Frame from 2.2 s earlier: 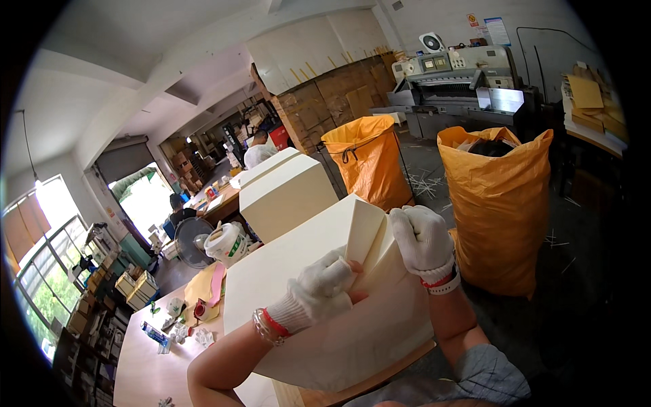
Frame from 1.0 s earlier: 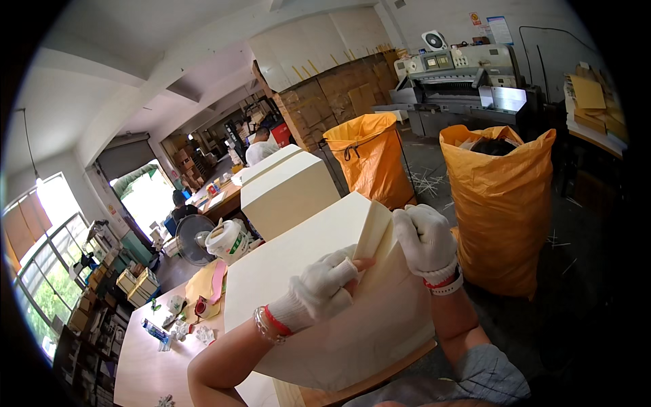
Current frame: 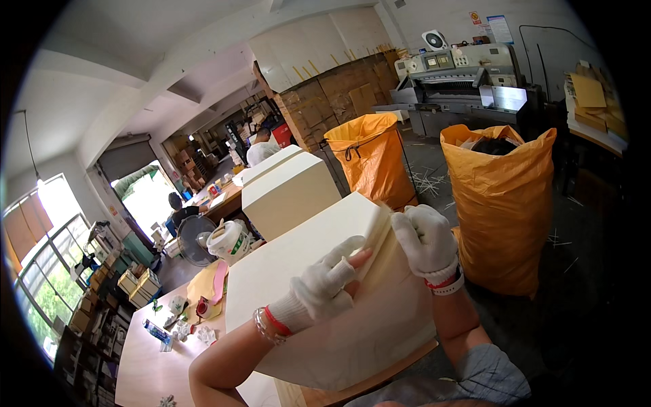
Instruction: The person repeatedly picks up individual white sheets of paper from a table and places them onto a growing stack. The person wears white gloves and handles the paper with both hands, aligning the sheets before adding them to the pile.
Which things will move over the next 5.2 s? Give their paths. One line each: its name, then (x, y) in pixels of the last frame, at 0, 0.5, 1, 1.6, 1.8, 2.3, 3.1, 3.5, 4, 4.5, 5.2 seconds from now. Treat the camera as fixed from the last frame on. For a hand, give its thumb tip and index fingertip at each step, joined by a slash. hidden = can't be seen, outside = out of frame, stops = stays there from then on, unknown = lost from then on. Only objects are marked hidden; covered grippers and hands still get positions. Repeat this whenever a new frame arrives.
left hand: (356, 290)/(364, 266) (355, 289)/(367, 263) (359, 290)/(363, 269) (360, 294)/(362, 269) (359, 295)/(366, 272) (354, 290)/(368, 261) (357, 295)/(365, 278) (350, 289)/(358, 281) (355, 291)/(347, 283) (357, 292)/(364, 274) (353, 288)/(356, 283)

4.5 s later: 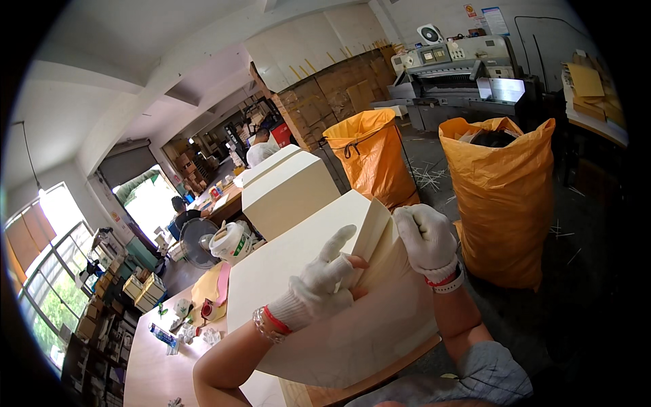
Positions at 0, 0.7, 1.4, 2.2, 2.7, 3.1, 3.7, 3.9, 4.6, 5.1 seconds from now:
batch of white paper sheets: (296, 255) (295, 256) (297, 255) (298, 254) (297, 254) (298, 254) (299, 253) (294, 258) (255, 220) (151, 279)
left hand: (355, 290)/(361, 272) (351, 286)/(353, 281) (349, 283)/(350, 282) (354, 290)/(344, 284) (354, 288)/(343, 285) (348, 287)/(349, 283) (355, 292)/(342, 284) (352, 286)/(350, 277) (245, 239)/(242, 220) (131, 278)/(119, 268)
right hand: (398, 210)/(408, 231) (398, 211)/(409, 233) (398, 212)/(407, 232) (400, 213)/(405, 230) (399, 216)/(403, 230) (399, 217)/(403, 230) (402, 217)/(404, 229) (401, 227)/(401, 227) (377, 274)/(369, 258) (254, 361)/(247, 349)

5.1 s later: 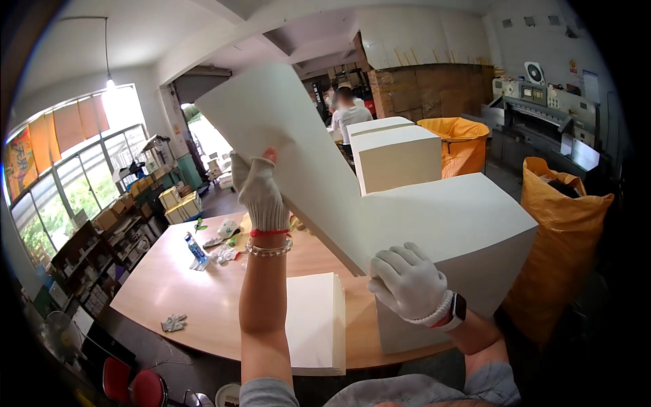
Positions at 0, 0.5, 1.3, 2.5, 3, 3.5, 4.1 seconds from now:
batch of white paper sheets: (295, 163) (261, 185) (277, 287) (304, 320) stops
left hand: (269, 153)/(255, 137) (219, 177)/(210, 168) (326, 298)/(314, 277) (266, 367)/(260, 360) (263, 367)/(258, 357) (256, 351)/(256, 346) (252, 343)/(246, 333)
right hand: (379, 284)/(382, 268) (380, 284)/(385, 271) (325, 335)/(325, 318) (339, 373)/(340, 353) (336, 374)/(339, 353) (328, 381)/(332, 355) (339, 379)/(341, 361)

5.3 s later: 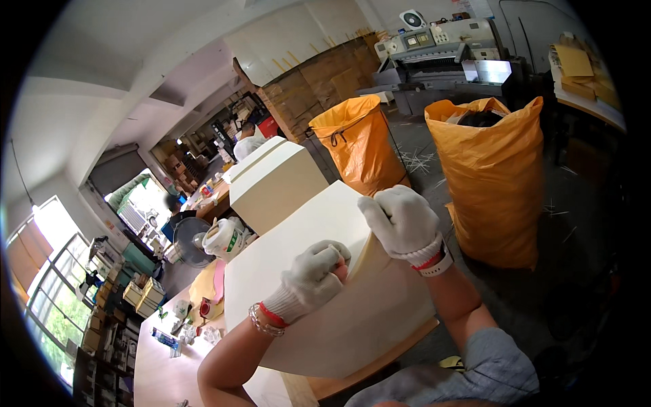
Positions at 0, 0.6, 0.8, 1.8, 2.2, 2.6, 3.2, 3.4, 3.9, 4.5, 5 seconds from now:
left hand: (338, 274)/(334, 272) (345, 284)/(331, 244) (344, 280)/(321, 219) (349, 283)/(349, 252) (343, 284)/(347, 252) (348, 275)/(347, 247) (349, 280)/(351, 246) (350, 285)/(353, 253) (345, 281)/(351, 259) (348, 283)/(356, 253) (349, 285)/(353, 255)
right hand: (362, 210)/(374, 217) (368, 205)/(381, 218) (366, 206)/(388, 221) (372, 200)/(388, 219) stops

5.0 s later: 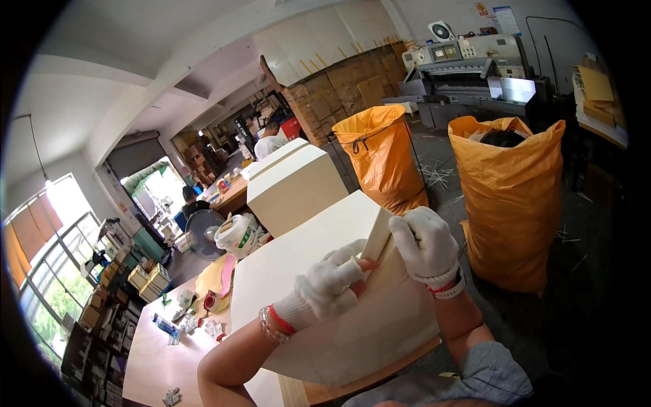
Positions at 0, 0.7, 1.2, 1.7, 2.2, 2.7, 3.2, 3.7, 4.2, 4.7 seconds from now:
left hand: (362, 297)/(370, 268) (365, 296)/(370, 268) (365, 295)/(373, 273) (361, 292)/(370, 268) (359, 290)/(367, 271) (363, 291)/(350, 283) (362, 292)/(365, 276) (357, 286)/(372, 274) (360, 289)/(362, 277) (360, 289)/(353, 283)

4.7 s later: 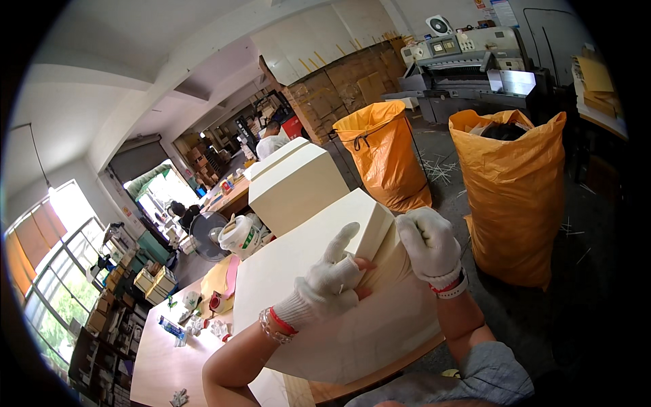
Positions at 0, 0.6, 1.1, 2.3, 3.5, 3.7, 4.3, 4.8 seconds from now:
batch of white paper sheets: (303, 254) (304, 254) (304, 254) (304, 254) (158, 266) (161, 288) (186, 315) (254, 368)
left hand: (360, 287)/(352, 282) (358, 290)/(357, 281) (360, 290)/(361, 280) (363, 294)/(362, 280) (140, 260)/(113, 234) (132, 291)/(115, 279) (214, 345)/(187, 339) (232, 399)/(224, 392)
right hand: (400, 219)/(408, 234) (401, 220)/(407, 233) (402, 220)/(407, 232) (403, 222)/(408, 231) (297, 336)/(295, 320) (261, 362)/(252, 349) (268, 378)/(264, 357) (290, 387)/(293, 377)

